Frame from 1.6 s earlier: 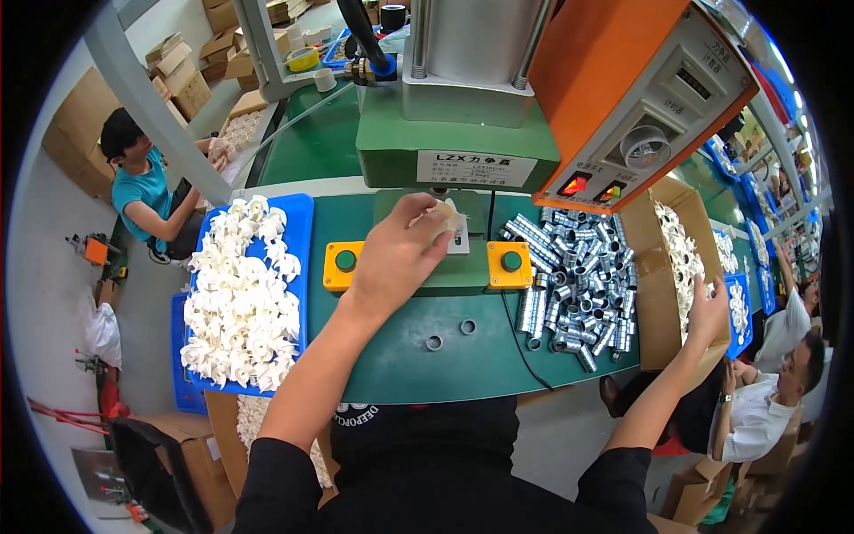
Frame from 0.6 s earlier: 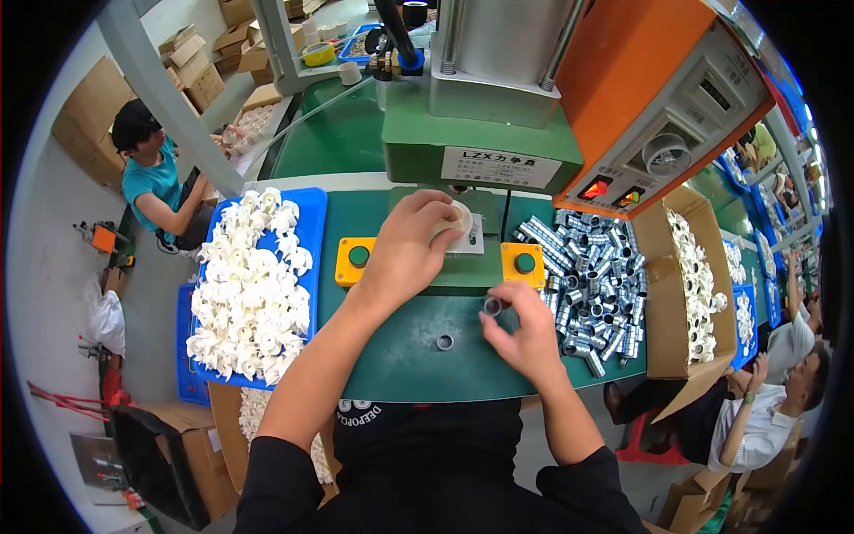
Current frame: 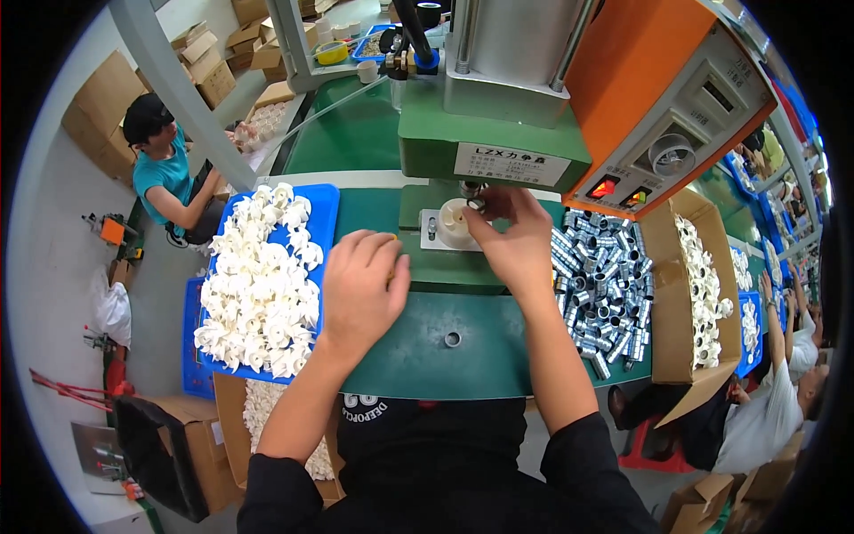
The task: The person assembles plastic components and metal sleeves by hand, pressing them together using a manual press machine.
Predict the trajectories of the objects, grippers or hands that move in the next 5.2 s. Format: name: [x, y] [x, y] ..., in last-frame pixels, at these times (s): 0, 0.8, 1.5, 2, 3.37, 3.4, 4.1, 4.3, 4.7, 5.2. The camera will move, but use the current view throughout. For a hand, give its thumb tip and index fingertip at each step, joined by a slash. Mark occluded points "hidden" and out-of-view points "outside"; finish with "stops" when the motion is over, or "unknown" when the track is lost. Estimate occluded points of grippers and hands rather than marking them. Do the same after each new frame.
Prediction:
white plastic component: [455, 216] [455, 216] [455, 216] [489, 212] hidden hidden hidden hidden hidden hidden
white plastic component: hidden hidden hidden [351, 218] [456, 218] stops
short metal sleeve: [475, 204] [499, 329] [499, 329] [499, 329] [488, 236] [482, 221] hidden hidden hidden hidden
left hand: [400, 262]/[396, 244] [381, 284]/[385, 263] [288, 258]/[273, 249] [364, 230]/[348, 207] [409, 273]/[400, 247] [405, 276]/[395, 252] [387, 282]/[380, 258] [385, 283]/[379, 259] [356, 262]/[349, 240] [314, 247]/[301, 229]
right hand: [466, 211]/[482, 190] [523, 276]/[537, 263] [486, 250]/[509, 214] [475, 223]/[498, 194] [482, 259]/[491, 230] [479, 236]/[490, 208] [516, 240]/[530, 198] [521, 275]/[542, 256] [524, 281]/[540, 267] [497, 253]/[514, 238]

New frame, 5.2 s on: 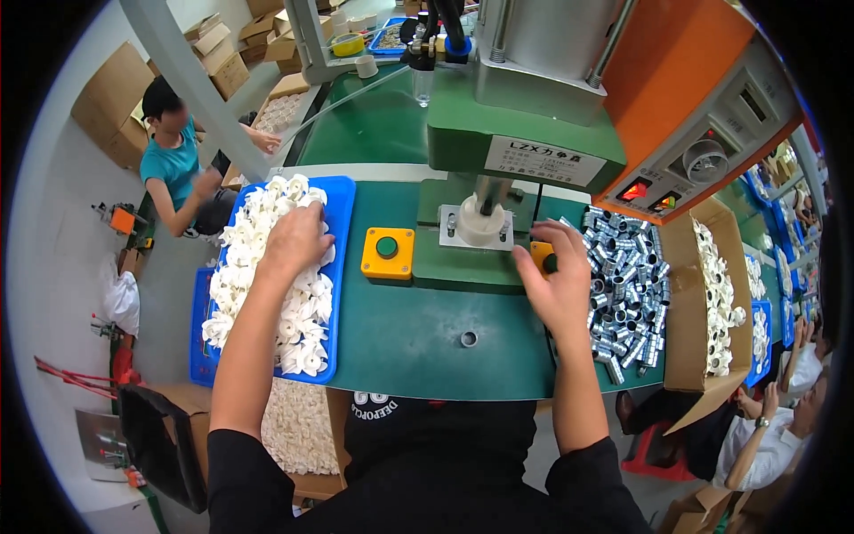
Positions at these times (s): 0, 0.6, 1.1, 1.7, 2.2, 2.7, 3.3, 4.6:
white plastic component: [480, 214] [536, 217] hidden hidden hidden hidden hidden hidden
white plastic component: hidden [355, 199] [484, 212] [482, 212] [482, 212] [482, 212] [482, 212] [621, 238]
short metal sleeve: [468, 339] [468, 339] [468, 339] [474, 328] [495, 189] [487, 330] stops
left hand: [329, 237]/[317, 219] [350, 205]/[353, 181] [490, 208]/[485, 196] [451, 206]/[448, 189] [391, 259]/[390, 243] [394, 273]/[402, 245] [348, 215]/[359, 198] [486, 215]/[469, 194]
right hand: [519, 251]/[537, 237] [524, 233]/[552, 204] [690, 273]/[710, 266] [471, 341]/[483, 324] [488, 201]/[503, 181] [487, 343]/[500, 324] [533, 286]/[559, 263] [598, 225]/[620, 212]

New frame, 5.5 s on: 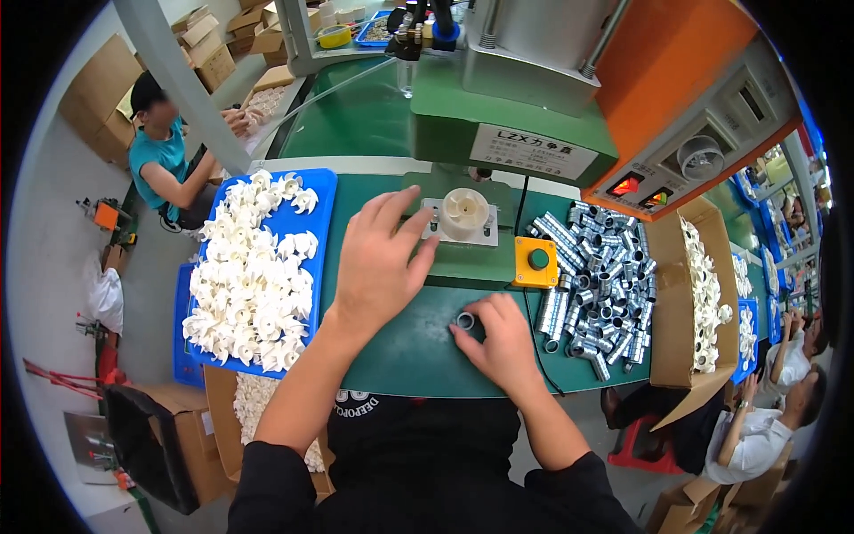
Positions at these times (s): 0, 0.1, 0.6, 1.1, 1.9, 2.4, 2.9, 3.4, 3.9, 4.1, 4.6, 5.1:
white plastic component: [464, 207] [464, 207] [464, 207] [464, 207] [464, 207] [475, 183] [638, 242] hidden hidden hidden hidden hidden
white plastic component: hidden hidden hidden hidden hidden hidden [333, 190] [467, 208] [460, 208] stops
short metal sleeve: [466, 320] [475, 297] [479, 184] [464, 325] [464, 325] [464, 325] [464, 325] [464, 325] [478, 278] [479, 183] hidden hidden
left hand: [428, 242]/[428, 212] [409, 245]/[408, 218] [380, 252]/[380, 232] [377, 256]/[376, 238] [310, 213]/[315, 201] [302, 220]/[312, 205] [336, 203]/[334, 179] [466, 223]/[470, 196] [416, 258]/[416, 220] [387, 272]/[382, 241] [381, 273]/[377, 244] [319, 210]/[306, 187]
right hand: [456, 330]/[470, 312] [459, 307]/[477, 290] [460, 189]/[483, 189] [481, 315]/[502, 284] [517, 272]/[538, 259] [470, 215]/[494, 189] [624, 237]/[651, 221] [594, 289]/[615, 274] [472, 289]/[478, 266] [469, 203]/[481, 176] [516, 283]/[544, 260] [520, 270]/[550, 268]

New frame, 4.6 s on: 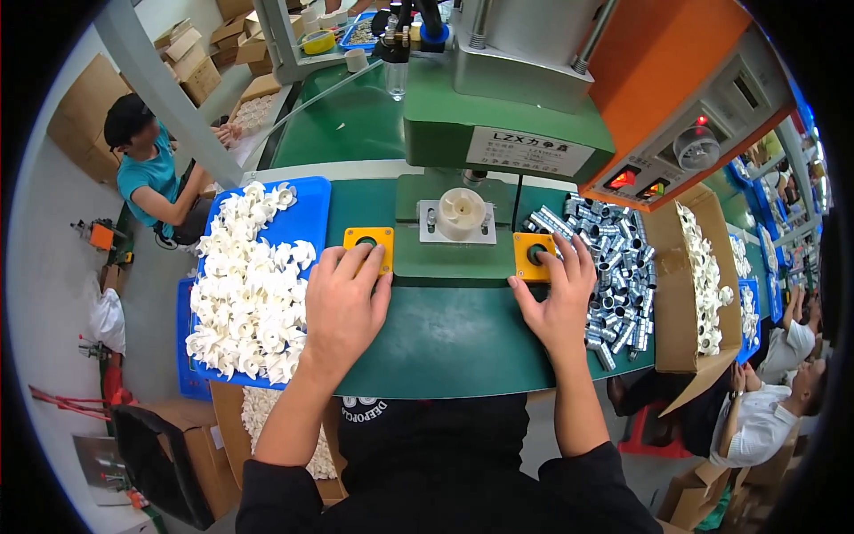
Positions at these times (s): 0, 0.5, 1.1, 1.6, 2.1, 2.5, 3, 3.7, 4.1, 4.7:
white plastic component: [460, 207] [460, 207] [468, 186] hidden hidden hidden hidden hidden hidden hidden
white plastic component: hidden hidden hidden [308, 213] [457, 209] stops
stack of metal sleeves: hidden hidden hidden hidden hidden [617, 266] [482, 223] [459, 219] [454, 267] [445, 318]
left hand: [384, 277]/[379, 248] [318, 216]/[303, 194] [297, 214]/[307, 198] [308, 222]/[305, 203] [454, 225]/[453, 185] [470, 230]/[474, 198] [440, 241]/[437, 214] [462, 226]/[453, 191] [449, 278]/[446, 244] [448, 336]/[445, 307]
right hand: [519, 279]/[546, 255] [523, 266]/[553, 262] [442, 202]/[471, 171] [673, 239]/[720, 240] [604, 285]/[603, 258] [609, 274]/[615, 252] [478, 243]/[492, 208] [465, 237]/[479, 213] [459, 283]/[462, 255] [463, 332]/[460, 312]

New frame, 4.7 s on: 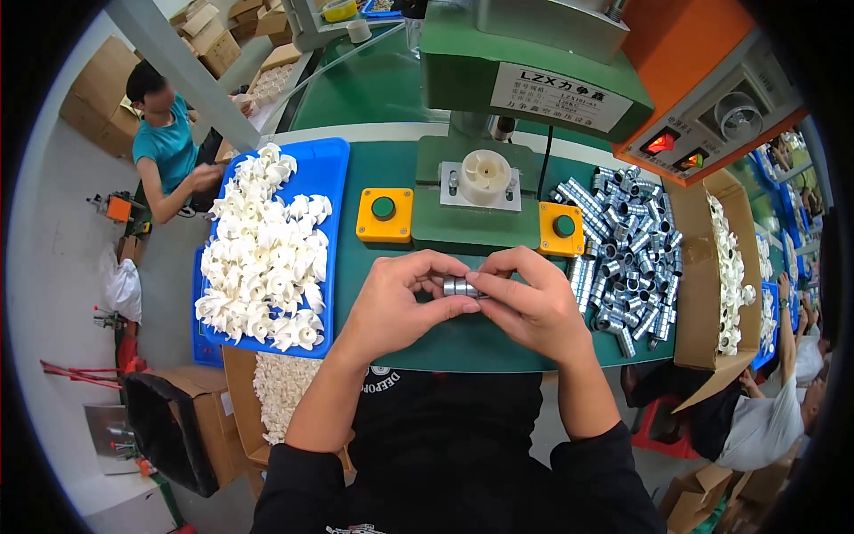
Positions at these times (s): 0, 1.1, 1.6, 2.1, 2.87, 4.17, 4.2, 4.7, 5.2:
white plastic component: hidden hidden hidden hidden [269, 154] [490, 171] stops
stack of metal sleeves: [460, 286] [459, 311] [441, 311] [441, 311] [441, 311] [441, 311] [441, 311] [444, 311] [488, 276]
left hand: [464, 305]/[462, 274] [468, 323]/[464, 300] [437, 293]/[432, 268] [382, 241]/[385, 212] [276, 177]/[284, 169] [486, 180]/[479, 167] [486, 179]/[479, 168] [475, 173]/[459, 166] [405, 218]/[399, 208]
right hand: [479, 302]/[477, 280] [486, 154]/[507, 134] [468, 302]/[482, 294] [497, 285]/[518, 258] [532, 235]/[553, 212] [568, 287]/[596, 259] [520, 303]/[543, 270] [435, 321]/[439, 295] [473, 290]/[492, 267]

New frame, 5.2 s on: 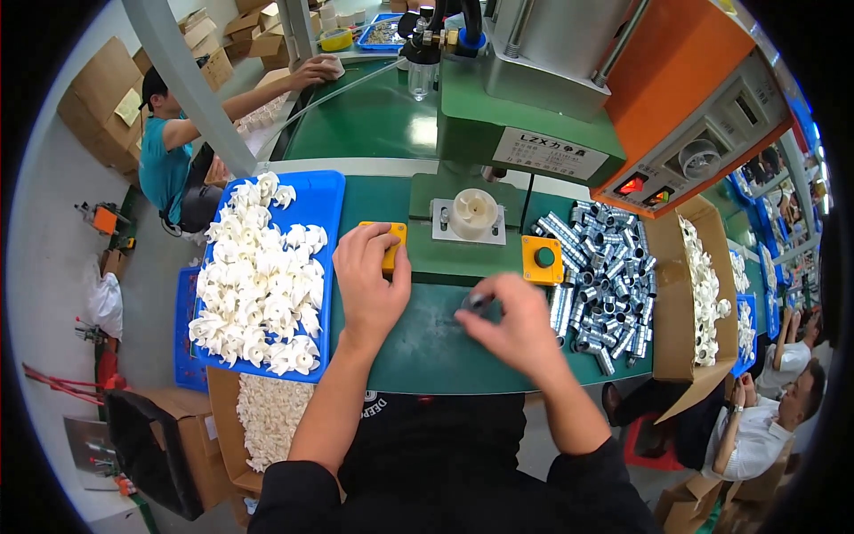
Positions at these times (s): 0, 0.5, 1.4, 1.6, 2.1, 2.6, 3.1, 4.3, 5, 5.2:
white plastic component: [474, 207] [474, 207] [474, 207] [474, 207] [474, 207] [487, 188] [609, 259] hidden hidden hidden
white plastic component: hidden hidden hidden hidden hidden [290, 176] [325, 169] [475, 208] stops
stack of metal sleeves: [476, 304] [488, 179] [473, 325] [473, 325] [473, 325] [473, 325] [473, 325] [500, 230] [469, 328] [471, 330]
left hand: [398, 250]/[393, 241] [395, 255]/[390, 245] [394, 254]/[393, 235] [394, 258]/[393, 240] [319, 204]/[310, 189] [297, 184]/[283, 167] [334, 179]/[319, 156] [449, 257]/[457, 219] [392, 279]/[392, 248] [396, 283]/[396, 255]
right hand: [462, 318]/[479, 297] [466, 199]/[488, 181] [525, 286]/[558, 260] [521, 286]/[551, 258] [530, 272]/[550, 262] [477, 212]/[503, 177] [594, 262]/[616, 238] [485, 243]/[501, 226] [471, 343]/[475, 321] [528, 284]/[555, 257]

